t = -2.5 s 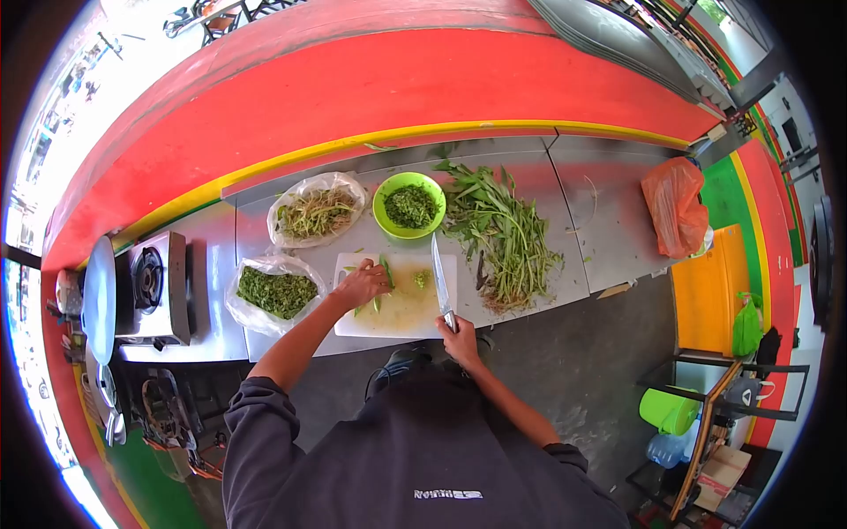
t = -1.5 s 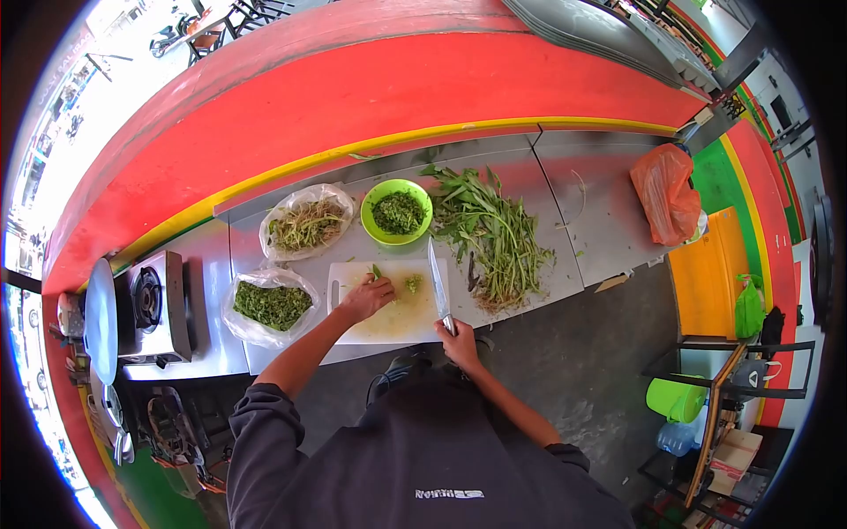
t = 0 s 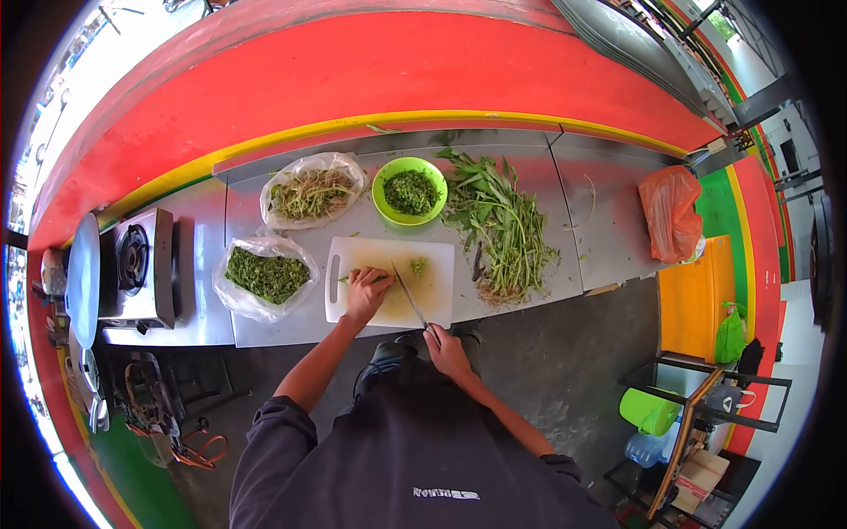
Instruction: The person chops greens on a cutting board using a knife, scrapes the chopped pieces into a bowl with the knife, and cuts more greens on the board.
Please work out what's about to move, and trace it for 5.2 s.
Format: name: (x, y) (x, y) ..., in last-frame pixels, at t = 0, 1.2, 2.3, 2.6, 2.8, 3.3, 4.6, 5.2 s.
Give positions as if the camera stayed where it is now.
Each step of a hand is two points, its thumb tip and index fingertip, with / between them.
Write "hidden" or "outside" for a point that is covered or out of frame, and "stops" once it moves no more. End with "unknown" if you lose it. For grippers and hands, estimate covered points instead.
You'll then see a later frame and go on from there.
steel kitchen knife: (413, 303) (407, 301) (401, 289) (402, 295) (398, 286) (400, 291) (395, 290) (407, 284)
right hand: (426, 330)/(428, 321) (419, 327)/(427, 328) (408, 313)/(419, 321) (410, 320)/(420, 325) (407, 313)/(419, 319) (409, 318)/(419, 323) (406, 316)/(418, 323) (416, 310)/(425, 318)

